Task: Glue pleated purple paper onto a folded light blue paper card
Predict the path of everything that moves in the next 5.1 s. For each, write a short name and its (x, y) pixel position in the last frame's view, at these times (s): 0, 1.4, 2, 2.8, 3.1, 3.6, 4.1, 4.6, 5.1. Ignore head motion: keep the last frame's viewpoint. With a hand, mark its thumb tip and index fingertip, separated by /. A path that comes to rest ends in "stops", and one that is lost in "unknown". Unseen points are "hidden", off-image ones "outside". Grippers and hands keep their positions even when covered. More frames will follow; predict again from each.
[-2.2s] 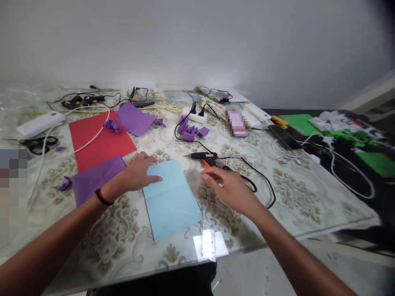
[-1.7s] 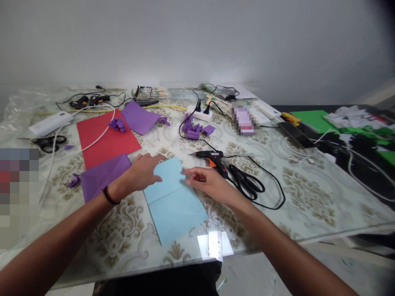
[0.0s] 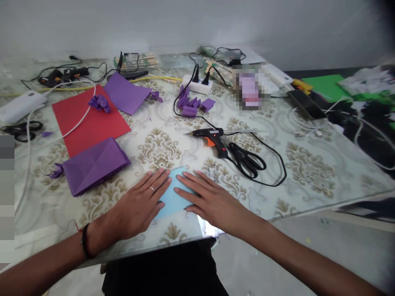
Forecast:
light blue folded paper card: (173, 192) (166, 195) (166, 194) (167, 193) (165, 192) (169, 192) (169, 191) (167, 192) (166, 195)
left hand: (163, 202)/(174, 181) (150, 211)/(153, 181) (148, 211)/(146, 182) (151, 212)/(157, 192) (155, 212)/(165, 188) (151, 207)/(161, 185) (151, 211)/(159, 183) (151, 211)/(158, 182) (155, 218)/(162, 190)
right hand: (185, 206)/(174, 191) (182, 198)/(173, 170) (184, 200)/(183, 168) (181, 207)/(174, 186) (170, 209)/(164, 188) (184, 213)/(177, 197) (184, 224)/(171, 207) (180, 203)/(169, 186) (177, 211)/(170, 195)

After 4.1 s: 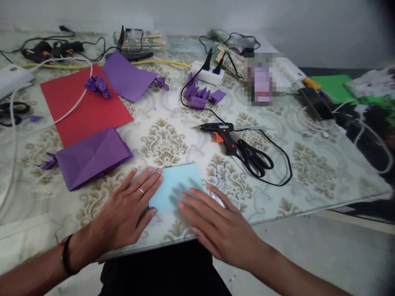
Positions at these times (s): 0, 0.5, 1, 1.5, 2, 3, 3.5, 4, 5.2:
light blue folded paper card: (175, 187) (172, 189) (171, 191) (161, 205) (108, 165) (128, 130) (121, 132) (95, 132) (123, 95)
left hand: (155, 208)/(165, 179) (155, 207)/(163, 178) (159, 215)/(167, 186) (143, 177)/(136, 185) (82, 61)/(102, 105) (101, 65)/(101, 70) (87, 53)/(93, 80) unknown
right hand: (192, 223)/(178, 204) (186, 201)/(175, 182) (183, 208)/(176, 192) (184, 167)/(177, 169) (123, 69)/(128, 92) (102, 60)/(130, 61) (102, 61)/(132, 70) unknown

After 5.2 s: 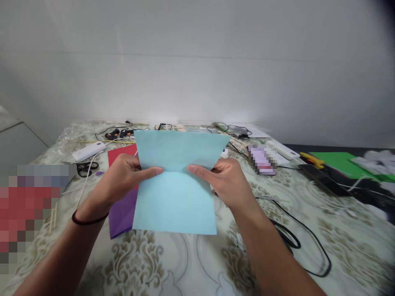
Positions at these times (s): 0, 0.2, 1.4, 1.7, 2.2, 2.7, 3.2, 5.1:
light blue folded paper card: (177, 179) (173, 171) (184, 161) (183, 162) (186, 184) (175, 214) (171, 205) (171, 205)
pleated purple paper: (123, 212) (123, 212) (123, 212) (129, 219) (125, 227) (117, 245) (177, 249) hidden
left hand: (164, 171)/(155, 180) (160, 167)/(154, 175) (133, 202)/(133, 186) (131, 210)/(133, 194) unknown
right hand: (186, 167)/(193, 180) (186, 168)/(190, 174) (192, 158)/(193, 164) (192, 159)/(196, 166) (198, 182)/(200, 187) (182, 208)/(181, 210) (199, 210)/(195, 214) unknown

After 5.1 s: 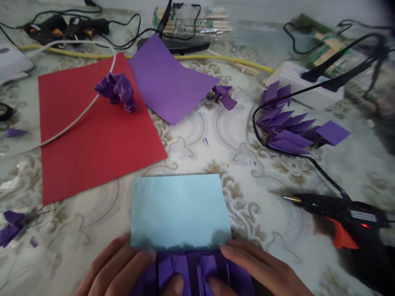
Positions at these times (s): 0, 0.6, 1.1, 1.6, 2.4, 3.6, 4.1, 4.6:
black hot glue gun with orange trigger: (352, 222) (352, 222) (352, 222) (352, 222) (352, 222) hidden outside hidden

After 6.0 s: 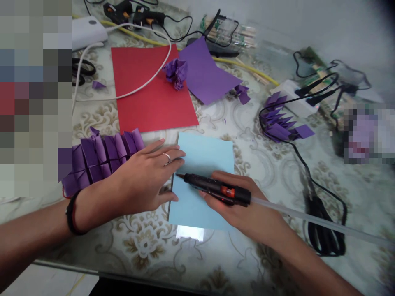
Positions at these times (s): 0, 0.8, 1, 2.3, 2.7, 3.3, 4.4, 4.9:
black hot glue gun with orange trigger: (219, 191) (233, 194) (241, 196) (256, 200) (270, 204) hidden (297, 226) (294, 247)
right hand: (202, 190)/(208, 198) (218, 194)/(230, 206) (224, 198)/(228, 205) (232, 197)/(236, 188) (242, 199)/(243, 200) unknown

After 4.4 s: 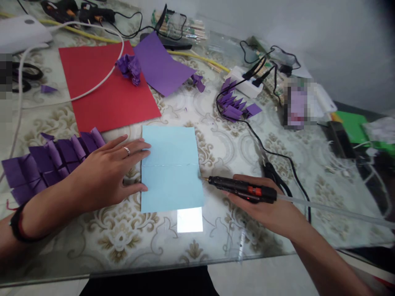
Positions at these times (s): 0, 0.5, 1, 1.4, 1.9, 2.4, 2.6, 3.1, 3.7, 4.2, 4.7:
black hot glue gun with orange trigger: (245, 189) (247, 207) (237, 207) (227, 208) (183, 175) (179, 174) (178, 175) (182, 189) (183, 209) (184, 218) (186, 217)
left hand: (146, 183)/(151, 156) (145, 181)/(151, 155) (146, 182)/(150, 156) (145, 181)/(149, 156) (143, 178)/(150, 157) (140, 176)/(150, 158) (139, 175)/(150, 158) (139, 176)/(150, 159) (142, 184)/(149, 156) (143, 189)/(150, 157) (142, 189)/(150, 156)
right hand: (223, 190)/(232, 196) (230, 207)/(229, 203) unknown

